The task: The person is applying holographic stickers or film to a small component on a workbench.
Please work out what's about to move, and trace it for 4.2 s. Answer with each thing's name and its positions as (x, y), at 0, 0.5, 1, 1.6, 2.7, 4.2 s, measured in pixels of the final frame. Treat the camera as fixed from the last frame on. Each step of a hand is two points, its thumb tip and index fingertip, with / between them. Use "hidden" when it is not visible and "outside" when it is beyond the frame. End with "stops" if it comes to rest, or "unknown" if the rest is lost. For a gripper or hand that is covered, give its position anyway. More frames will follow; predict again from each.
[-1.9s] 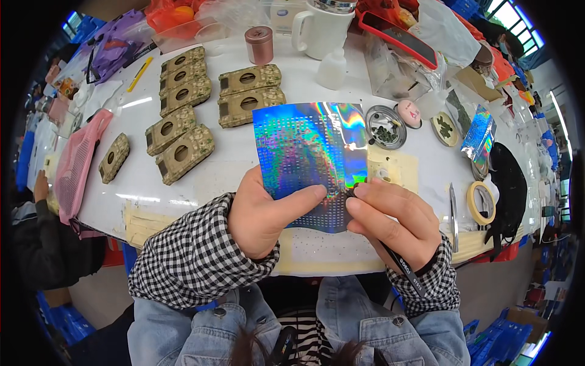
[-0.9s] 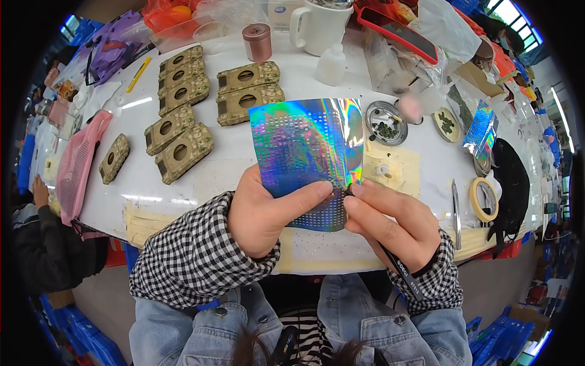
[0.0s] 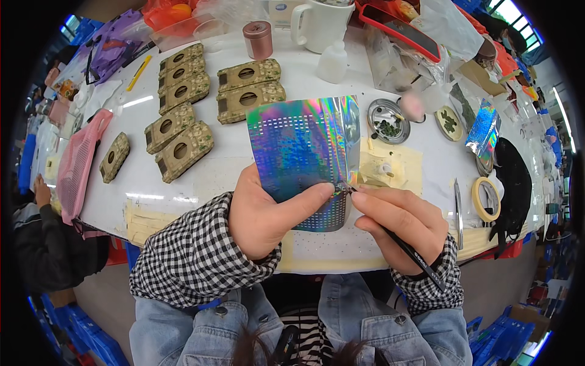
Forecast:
black tweezers: (399, 242) (382, 255) (383, 255) (415, 275) (408, 279) (386, 251)
left hand: (326, 189)/(332, 170) (328, 185)/(335, 164) (325, 190)/(336, 162) (323, 184)/(327, 155) (312, 177)/(320, 152) (325, 188)/(329, 167)
right hand: (356, 225)/(354, 197) (347, 230)/(349, 204) (349, 233)/(350, 206) (386, 257)/(390, 238) (396, 260)/(397, 251) (350, 230)/(347, 202)

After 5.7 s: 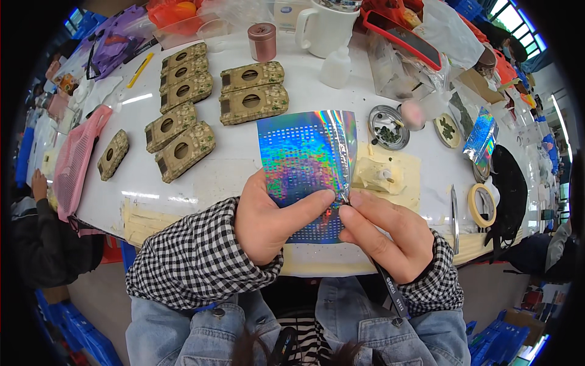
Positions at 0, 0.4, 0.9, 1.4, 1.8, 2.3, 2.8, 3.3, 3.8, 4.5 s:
black tweezers: (375, 262) (375, 263) (385, 290) (381, 290) (411, 278) (381, 259) (380, 257) (380, 259) (406, 243) (385, 257)
left hand: (327, 194)/(332, 178) (327, 195)/(331, 177) (322, 181)/(326, 164) (321, 178)/(326, 160) (324, 185)/(328, 164) (326, 194)/(329, 173) (327, 200)/(333, 176) (327, 202)/(331, 178) (329, 205)/(328, 176) (329, 198)/(326, 168)
right hand: (345, 232)/(346, 209) (345, 234)/(345, 210) (367, 269)/(366, 255) (373, 266)/(367, 253) (377, 263)/(386, 239) (346, 233)/(349, 209) (347, 232)/(350, 208) (346, 234)/(348, 207) (355, 235)/(356, 200) (347, 238)/(346, 210)

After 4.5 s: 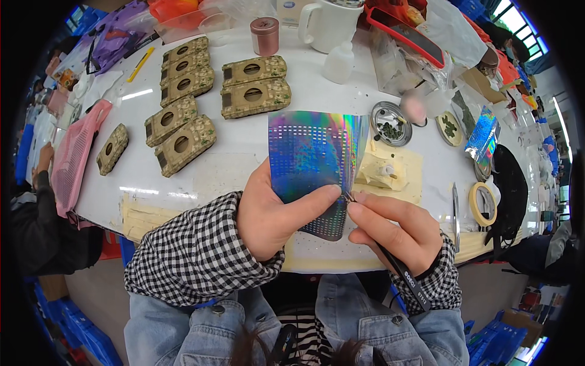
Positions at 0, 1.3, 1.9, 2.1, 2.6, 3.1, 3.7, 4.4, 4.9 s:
black tweezers: (388, 254) (375, 261) (376, 265) (394, 273) (395, 263) (404, 256) (391, 257) (376, 258) (374, 256)
left hand: (332, 193)/(329, 163) (333, 192)/(333, 168) (332, 191)/(332, 170) (330, 187)/(332, 165) (320, 175)/(323, 164) (323, 177)/(326, 162) (326, 184)/(330, 164) (331, 191)/(338, 166) (328, 192)/(330, 170)
right hand: (350, 234)/(350, 206) (344, 236)/(349, 209) (344, 238)/(348, 213) (361, 248)/(367, 225) (375, 240)/(376, 222) (376, 241)/(379, 220) (356, 235)/(360, 210) (346, 230)/(346, 205) (343, 230)/(346, 204)

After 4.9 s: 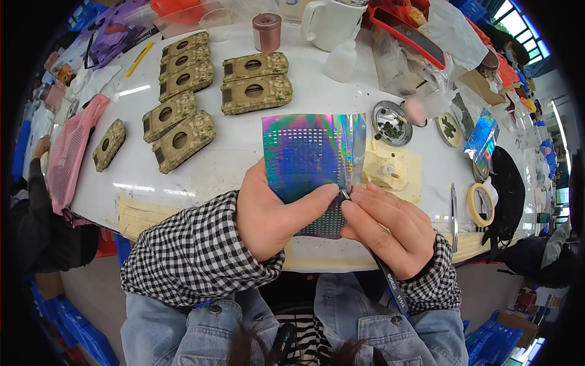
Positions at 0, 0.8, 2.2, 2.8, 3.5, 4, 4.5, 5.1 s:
black tweezers: (376, 255) (378, 259) (412, 263) (378, 253) (378, 262) (380, 256) (380, 258) (417, 251)
right hand: (344, 228)/(349, 203) (347, 233)/(349, 207) (375, 240)/(384, 218) (348, 229)/(350, 204) (347, 230)/(349, 203) (348, 230)/(351, 204) (348, 233)/(349, 207) (392, 230)/(395, 214)

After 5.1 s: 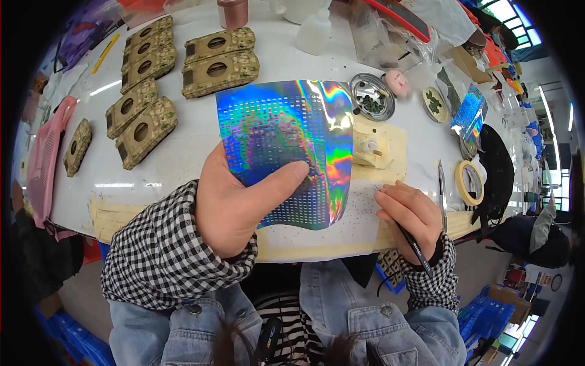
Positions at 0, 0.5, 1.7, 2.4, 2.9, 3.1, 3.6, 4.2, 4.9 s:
holographic sticker sheet: (287, 151) (286, 150) (285, 156) (282, 158) (284, 159) (284, 161) (286, 162) (282, 151) (275, 147)
black tweezers: (405, 234) (400, 228) (369, 240) (383, 231) (379, 238) (375, 240) (370, 242) (399, 241) (393, 238)
left hand: (302, 167)/(304, 145) (299, 162)/(301, 141) (305, 168)/(315, 154) (305, 173)/(312, 161) (306, 175)/(303, 147) (306, 176)/(303, 147) (307, 174)/(306, 147) (299, 161)/(305, 145) (290, 155)/(297, 134)
right hand: (376, 212)/(379, 194) (373, 210)/(377, 194) (326, 215)/(330, 188) (330, 218)/(332, 182) (329, 217)/(329, 184) (327, 219)/(329, 186) (326, 219)/(327, 191) (365, 222)/(368, 204) (360, 223)/(366, 200)

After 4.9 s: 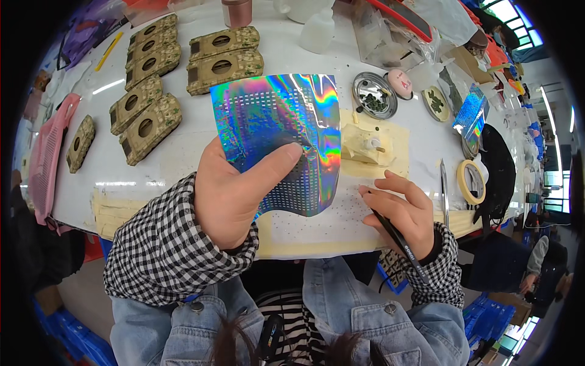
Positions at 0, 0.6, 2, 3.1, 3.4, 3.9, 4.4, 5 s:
holographic sticker sheet: (279, 143) (295, 154) (291, 158) (280, 140) (277, 135) (274, 131) (274, 203) (267, 217)
black tweezers: (396, 235) (369, 235) (368, 243) (379, 236) (377, 239) (440, 244) (441, 259) (429, 229)
left hand: (294, 150)/(300, 130) (306, 162)/(312, 139) (307, 166)/(306, 144) (290, 141)/(293, 119) (288, 137)/(290, 116) (275, 129)/(285, 102) (273, 213)/(283, 178) (256, 218)/(271, 196)
right hand: (363, 220)/(369, 197) (329, 207)/(330, 179) (328, 211)/(327, 185) (358, 215)/(358, 197) (357, 216)/(357, 198) (406, 227)/(422, 201) (433, 234)/(433, 217) (428, 201)/(426, 193)

